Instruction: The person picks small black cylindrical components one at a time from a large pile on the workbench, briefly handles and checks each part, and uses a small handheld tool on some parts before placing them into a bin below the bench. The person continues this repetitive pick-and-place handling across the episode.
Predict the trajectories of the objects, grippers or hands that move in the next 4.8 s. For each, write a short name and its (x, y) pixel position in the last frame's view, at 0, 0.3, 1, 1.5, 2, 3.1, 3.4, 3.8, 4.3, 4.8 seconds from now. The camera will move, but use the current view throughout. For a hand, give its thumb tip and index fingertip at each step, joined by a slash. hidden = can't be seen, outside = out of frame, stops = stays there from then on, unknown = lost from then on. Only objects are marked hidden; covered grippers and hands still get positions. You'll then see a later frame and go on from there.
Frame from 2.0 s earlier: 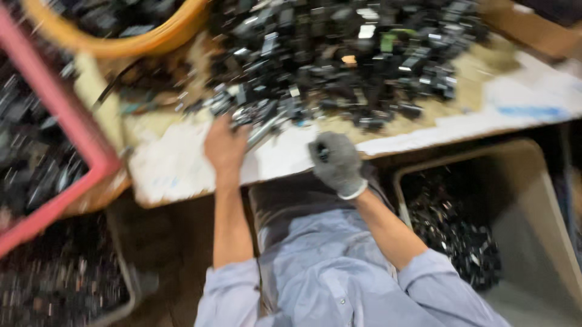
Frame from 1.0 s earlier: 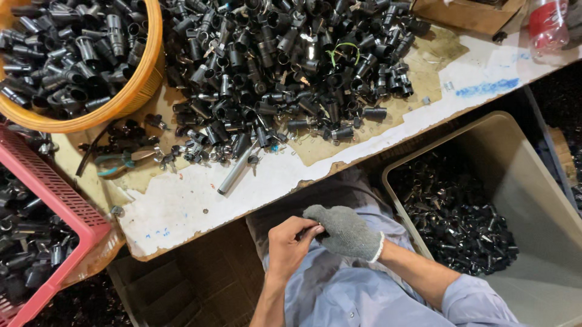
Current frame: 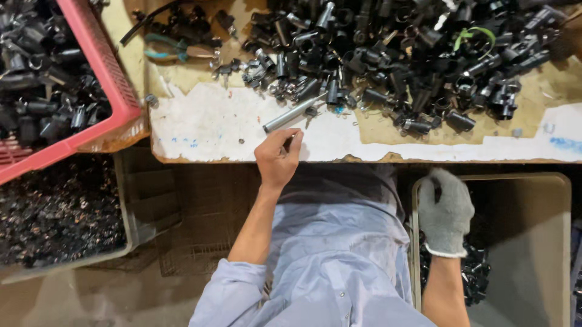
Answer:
black cylindrical lock housing: (375, 95) (369, 113) (356, 155) (368, 141) (366, 148) (328, 206) (334, 198) (341, 217) (337, 213) (348, 208)
small black switch insert: hidden hidden hidden (282, 107) (286, 176) hidden hidden hidden (317, 204) (327, 209)
left hand: (298, 134)/(296, 131) (301, 143)/(298, 141) (287, 124)/(285, 116) (292, 105)/(285, 94) (279, 176)/(279, 166) (335, 219)/(336, 212) (335, 219)/(335, 216) (352, 229)/(342, 229) (314, 201)/(319, 212) (324, 202)/(327, 192)
right hand: (425, 180)/(432, 173) (369, 121)/(378, 103) (354, 152)/(364, 153) (380, 137)/(380, 145) (371, 155)/(375, 153) (339, 236)/(336, 214) (341, 223)/(341, 203) (366, 201)/(368, 210) (341, 216)/(340, 213) (352, 218)/(358, 217)

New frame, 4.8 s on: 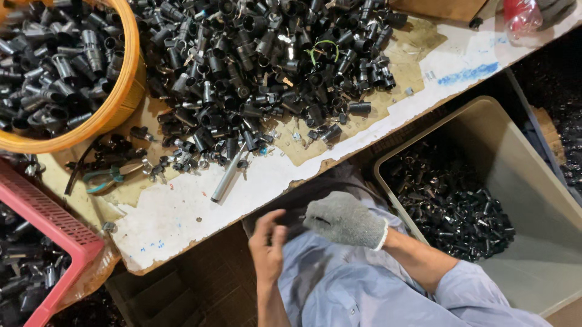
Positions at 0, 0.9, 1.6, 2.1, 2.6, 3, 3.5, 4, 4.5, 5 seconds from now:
black cylindrical lock housing: (316, 219) (320, 222) (316, 221) (328, 190) (305, 221) (304, 226) (304, 231) (321, 213) (370, 184) hidden
small black switch insert: (293, 230) (313, 230) hidden hidden (288, 226) (296, 227) (293, 232) hidden hidden hidden
left hand: (283, 226)/(282, 216) (314, 230)/(316, 236) (314, 238)/(319, 238) (267, 224)/(273, 218) (288, 230)/(290, 218) (297, 234)/(291, 222) (302, 232)/(299, 223) (294, 216)/(290, 210) (207, 170)/(194, 164) (202, 160)/(188, 156)
right hand: (309, 227)/(314, 224) (311, 192)/(314, 197) (313, 239)/(307, 232) (313, 207)/(311, 190) (305, 227)/(295, 205) (306, 234)/(291, 207) (307, 235)/(289, 207) (319, 221)/(309, 196) (358, 183)/(358, 171) (309, 189)/(307, 178)

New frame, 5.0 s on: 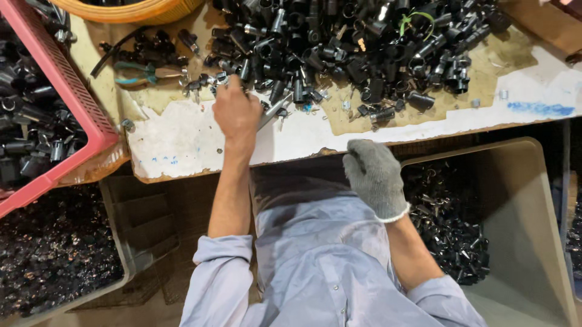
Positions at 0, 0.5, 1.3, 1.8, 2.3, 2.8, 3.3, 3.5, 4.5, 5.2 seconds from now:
black cylindrical lock housing: (375, 90) (372, 85) (347, 183) (324, 197) (359, 181) hidden hidden hidden hidden hidden
black cylindrical lock housing: hidden hidden hidden hidden hidden hidden (352, 45) (331, 151) (333, 174) hidden
small black switch insert: (222, 80) (214, 111) (285, 176) (313, 194) hidden hidden hidden hidden hidden hidden
small black switch insert: hidden hidden hidden hidden hidden (314, 203) (286, 196) (286, 178) hidden hidden
left hand: (249, 90)/(237, 79) (210, 108)/(216, 98) (281, 173)/(283, 174) (322, 195)/(322, 188) (296, 171)/(301, 167) (315, 183)/(322, 181) (282, 196)/(284, 193) (286, 183)/(285, 178) (311, 173)/(309, 165) (268, 117)/(265, 116)
right hand: (350, 154)/(353, 144) (360, 91)/(380, 75) (328, 179)/(337, 174) (322, 201)/(317, 175) (360, 184)/(354, 173) (350, 110)/(359, 90) (351, 61)/(345, 34) (315, 149)/(322, 128) (331, 183)/(327, 156) (359, 96)/(375, 73)

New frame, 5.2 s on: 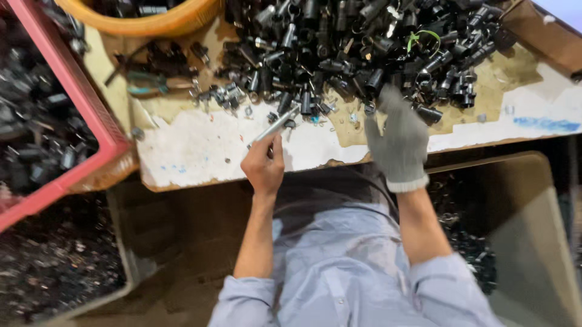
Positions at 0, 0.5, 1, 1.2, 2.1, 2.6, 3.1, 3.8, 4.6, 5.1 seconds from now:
black cylindrical lock housing: hidden hidden hidden (399, 84) (348, 139) (324, 197) (321, 210) (402, 187) hidden hidden
silver metal tube tool: (273, 129) (273, 129) (282, 118) (283, 119) (276, 112) stops
left hand: (279, 134)/(276, 133) (282, 132)/(280, 131) (272, 134)/(266, 128) (277, 133)/(268, 122) (269, 103)/(262, 102) (321, 201)/(317, 194) (320, 208)/(319, 200) (319, 196)/(318, 194) (267, 194)/(272, 189) (217, 227)/(225, 219)
right hand: (370, 116)/(387, 94) (375, 90)/(372, 76) (368, 76)/(375, 67) (416, 76)/(400, 80) (330, 131)/(341, 129) (321, 202)/(316, 175) (320, 212)/(311, 180) (391, 181)/(395, 177) (210, 155)/(209, 153) (206, 143)/(203, 140)

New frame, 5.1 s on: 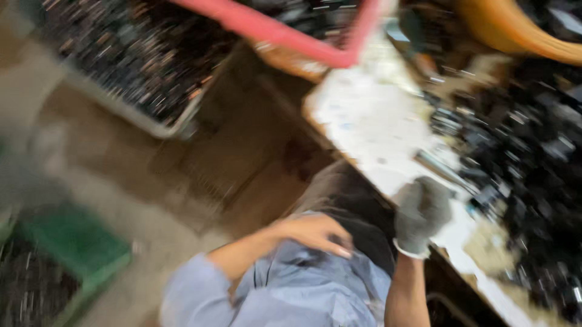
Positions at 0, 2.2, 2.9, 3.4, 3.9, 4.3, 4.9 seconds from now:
handful of small switch inserts: hidden hidden hidden hidden (443, 223) (471, 229) (456, 237)
right hand: (418, 184)/(420, 181) (432, 197)/(439, 197) (429, 199)/(436, 199) (435, 204)/(441, 203) (488, 283)/(498, 289) (553, 288)/outside outside

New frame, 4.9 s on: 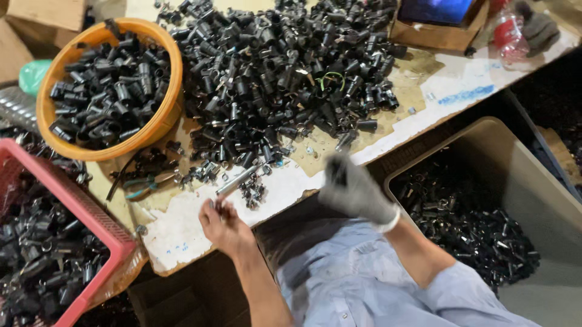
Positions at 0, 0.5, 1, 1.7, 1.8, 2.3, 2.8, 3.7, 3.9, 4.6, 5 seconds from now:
black cylindrical lock housing: (338, 173) (325, 236) (312, 240) (318, 220) (335, 214) hidden hidden hidden hidden hidden hidden
black cylindrical lock housing: hidden hidden hidden hidden hidden hidden (295, 143) (303, 223) (308, 229) (310, 228) hidden
small black switch insert: (219, 207) (287, 243) (304, 237) (309, 222) hidden hidden hidden hidden hidden hidden hidden
small black switch insert: hidden hidden hidden hidden hidden (246, 199) (278, 237) (291, 226) (300, 225) hidden hidden
left hand: (206, 204)/(209, 198) (281, 238)/(286, 238) (310, 236)/(305, 234) (304, 221)/(302, 215) (290, 213)/(287, 210) (250, 198)/(241, 195) (267, 238)/(270, 236) (284, 230)/(282, 223) (302, 228)/(300, 221) (310, 226)/(309, 219) (252, 197)/(240, 192)
right hand: (325, 183)/(328, 160) (313, 238)/(319, 233) (308, 244)/(296, 223) (319, 226)/(304, 204) (340, 217)/(331, 205) (362, 171)/(359, 159) (294, 145)/(288, 127) (302, 230)/(295, 213) (305, 234)/(294, 209) (312, 230)/(298, 207) (370, 191)/(369, 186)

